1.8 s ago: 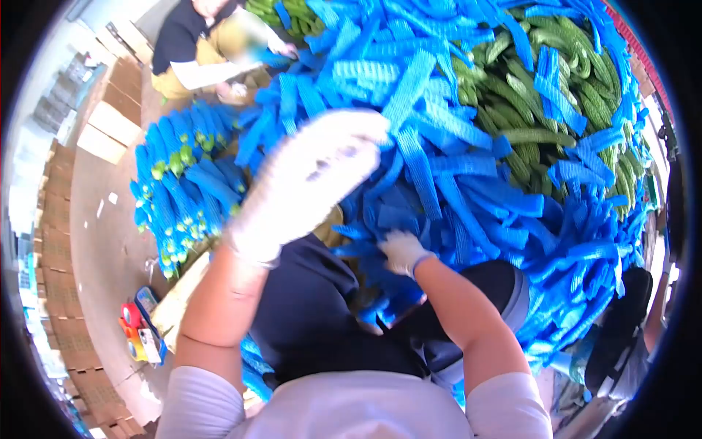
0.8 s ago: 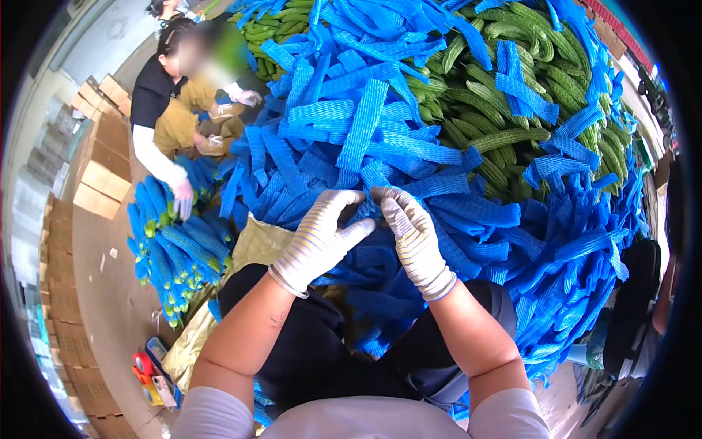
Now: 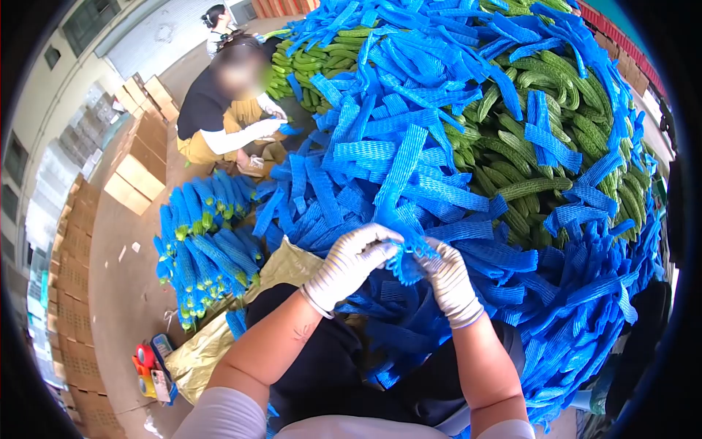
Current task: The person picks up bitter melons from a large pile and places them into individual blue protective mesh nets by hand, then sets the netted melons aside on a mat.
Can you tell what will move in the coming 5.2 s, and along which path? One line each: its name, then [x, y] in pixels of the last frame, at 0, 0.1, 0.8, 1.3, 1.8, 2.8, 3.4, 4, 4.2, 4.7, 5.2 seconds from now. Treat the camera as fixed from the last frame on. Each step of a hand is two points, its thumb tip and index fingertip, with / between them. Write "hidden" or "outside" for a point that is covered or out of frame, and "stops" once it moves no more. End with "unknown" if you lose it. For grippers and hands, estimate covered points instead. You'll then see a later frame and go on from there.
blue foam mesh net: [406, 247] [409, 229] [412, 251] [416, 232] [401, 243] [382, 236] [397, 238] [391, 250] [393, 243] [380, 236] [359, 253]
green bitter melon: [532, 187] [532, 187] [532, 187] [532, 187] [532, 187] [532, 187] [527, 190] [528, 192] [528, 191] [514, 202] [433, 206]
left hand: [393, 250]/[401, 243] [382, 242]/[388, 234] [383, 246]/[391, 240] [398, 233]/[398, 215] [396, 242]/[408, 227] [414, 212]/[414, 195] [426, 246]/[432, 214] [421, 259]/[429, 220] [422, 255]/[429, 215] [415, 226]/[407, 187] [408, 244]/[414, 214]
right hand: [415, 256]/[411, 242] [426, 251]/[423, 237] [383, 288]/[391, 283] [394, 273]/[390, 270] [368, 295]/[368, 289] [505, 192]/[502, 193] [515, 184]/[507, 192] [514, 172]/[503, 187] [516, 172]/[507, 182] [495, 230]/[497, 222] [467, 225]/[480, 190]

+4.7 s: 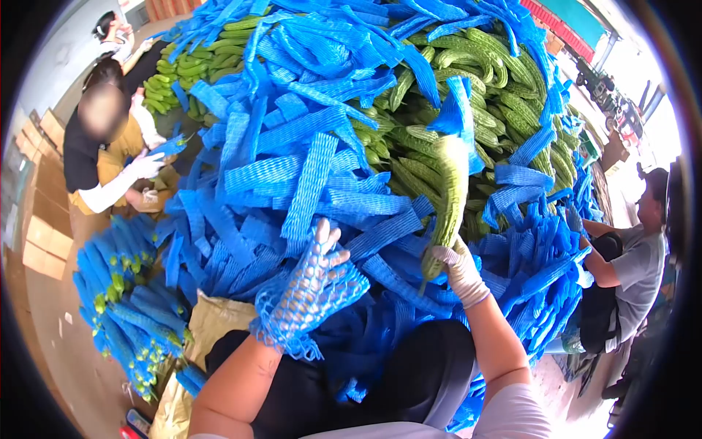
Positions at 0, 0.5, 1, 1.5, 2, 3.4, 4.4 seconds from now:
blue foam mesh net: [307, 296] [289, 343] [298, 335] [359, 293] [374, 350] outside [202, 409]
green bitter melon: [451, 206] [365, 263] [333, 276] [356, 292] [350, 316] outside [202, 411]
left hand: [346, 276]/[324, 225] [345, 306]/[344, 270] [332, 290]/[332, 257] [340, 340]/[333, 296] [313, 310]/[301, 287] [144, 317]/[177, 283] [185, 400]/[175, 401]
right hand: [436, 247]/[434, 232] [412, 265]/[425, 226] [326, 295]/[330, 289] [409, 217]/[420, 210] [386, 318]/[345, 283] [399, 292]/[384, 263] [339, 295]/[336, 282]

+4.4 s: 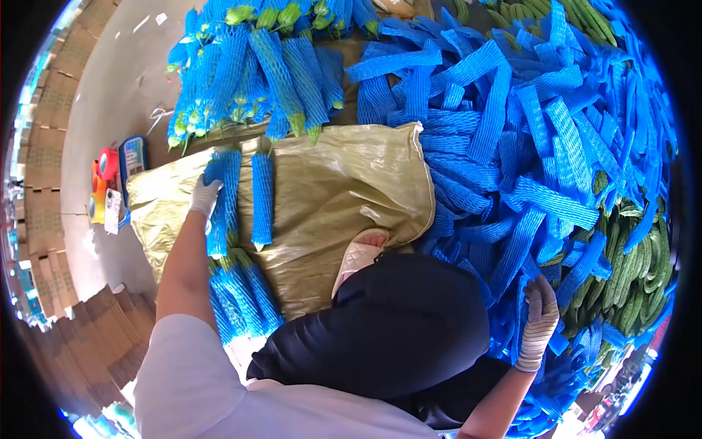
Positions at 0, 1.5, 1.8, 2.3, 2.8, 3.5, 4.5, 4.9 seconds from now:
blue foam mesh net: [223, 203] [234, 185] [236, 187] [388, 410] stops
green bitter melon: [223, 206] [234, 187] [236, 187] [388, 410] stops
blue foam mesh net: hidden hidden [527, 239] [562, 281] [583, 341] [563, 367] [604, 325] [578, 337]
left hand: [219, 182]/[204, 171] [250, 190]/[235, 167] [275, 181]/[264, 159] [568, 271]/[570, 225] [572, 354]/[573, 347] [565, 364]/[567, 359] [545, 362]/[567, 343] [583, 312]/[592, 303]
right hand: [536, 292]/[538, 278] [531, 287]/[533, 275] [495, 290]/[516, 262] [548, 335]/[550, 327] [563, 368]/[585, 326] [563, 383]/[582, 323] [575, 337]/[585, 332] [548, 337]/[556, 332]

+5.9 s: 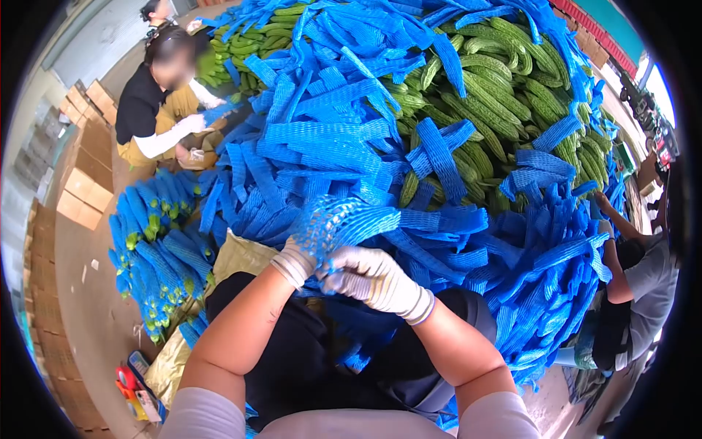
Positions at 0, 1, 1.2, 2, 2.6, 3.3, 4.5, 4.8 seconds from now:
blue foam mesh net: [349, 225] [304, 231] [303, 230] [313, 259] [309, 281] [359, 245] [336, 272] [323, 257]
green bitter melon: [409, 189] [409, 189] [411, 178] [391, 153] [391, 223] [360, 246] [335, 260] [316, 245]
left hand: [350, 245]/[343, 217] [336, 172]/[341, 163] [340, 169]/[345, 165] [371, 240]/[366, 192] [311, 291]/[323, 270] [350, 276]/[365, 247] [280, 211]/[279, 201] [315, 224]/[324, 204]
right hand: [332, 285]/[322, 276] [408, 187]/[417, 189] [397, 193]/[412, 199] [361, 216]/[353, 194] [438, 166]/[433, 178] [410, 185]/[415, 187] [349, 255]/[331, 234] [327, 267]/[341, 211]

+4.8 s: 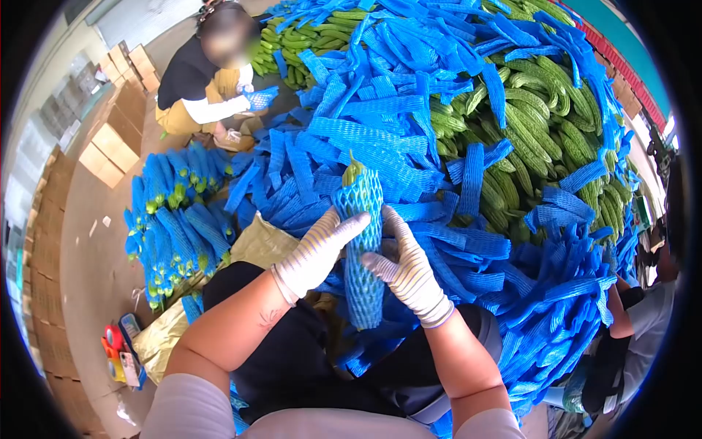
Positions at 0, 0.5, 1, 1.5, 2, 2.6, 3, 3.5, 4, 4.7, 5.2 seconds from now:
blue foam mesh net: [362, 250] [353, 272] [383, 248] [340, 274] [360, 286] [193, 196] [189, 328] [197, 324] [195, 311] stops
green bitter melon: [361, 236] [356, 255] [383, 238] [346, 262] [366, 274] [192, 192] [191, 332] [199, 327] [195, 311] stops
blue foam mesh net: hidden hidden hidden hidden hidden hidden hidden hidden [336, 183] [350, 152] [408, 174]
left hand: [363, 217]/[371, 200] [352, 223]/[348, 183] [346, 218]/[350, 198] [343, 226]/[372, 241] [349, 229]/[379, 251] [159, 153]/[211, 152] [193, 317]/[195, 312] [213, 325]/[209, 319] [282, 359]/[283, 363] [286, 310]/[288, 313] [243, 256]/[243, 257]
right hand: [365, 260]/[385, 211] [346, 283]/[359, 221] [374, 251]/[402, 207] [408, 240]/[411, 214] [404, 288]/[416, 278] [444, 232]/[437, 220] [387, 258]/[387, 244] [377, 265]/[381, 252] [394, 265]/[393, 251] [381, 202]/[380, 189] [427, 199]/[404, 209]

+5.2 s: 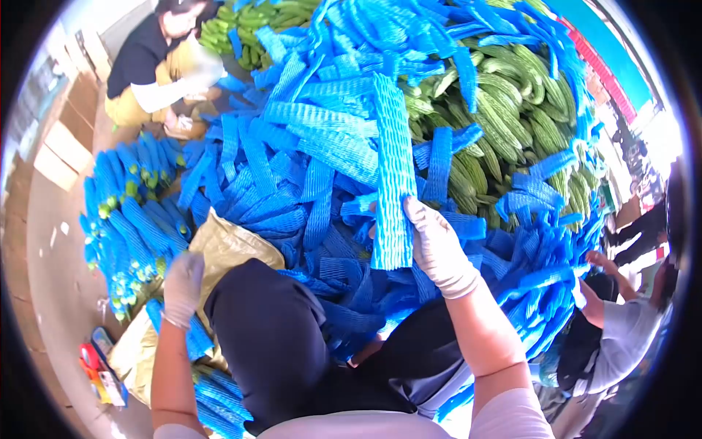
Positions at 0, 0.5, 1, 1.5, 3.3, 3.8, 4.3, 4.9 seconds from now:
blue foam mesh net: [393, 176] [430, 242] [435, 193] [413, 165] [349, 190] [317, 236] [320, 227] [312, 246]
green bitter melon: hidden hidden hidden hidden hidden hidden [465, 169] [502, 207]
left hand: [201, 263]/[202, 263] [422, 258]/[418, 249] [402, 191]/[404, 194] [430, 243]/[441, 216] [385, 186]/[406, 167] [357, 188]/[362, 178] [364, 206]/[366, 206] [374, 224]/[376, 173]
right hand: [408, 199]/[379, 209] [412, 249]/[396, 252] [441, 199]/[430, 185] [408, 183]/[411, 178] [342, 288]/[334, 277] [446, 178]/[454, 162] [474, 175]/[482, 166] [534, 209]/[540, 190]

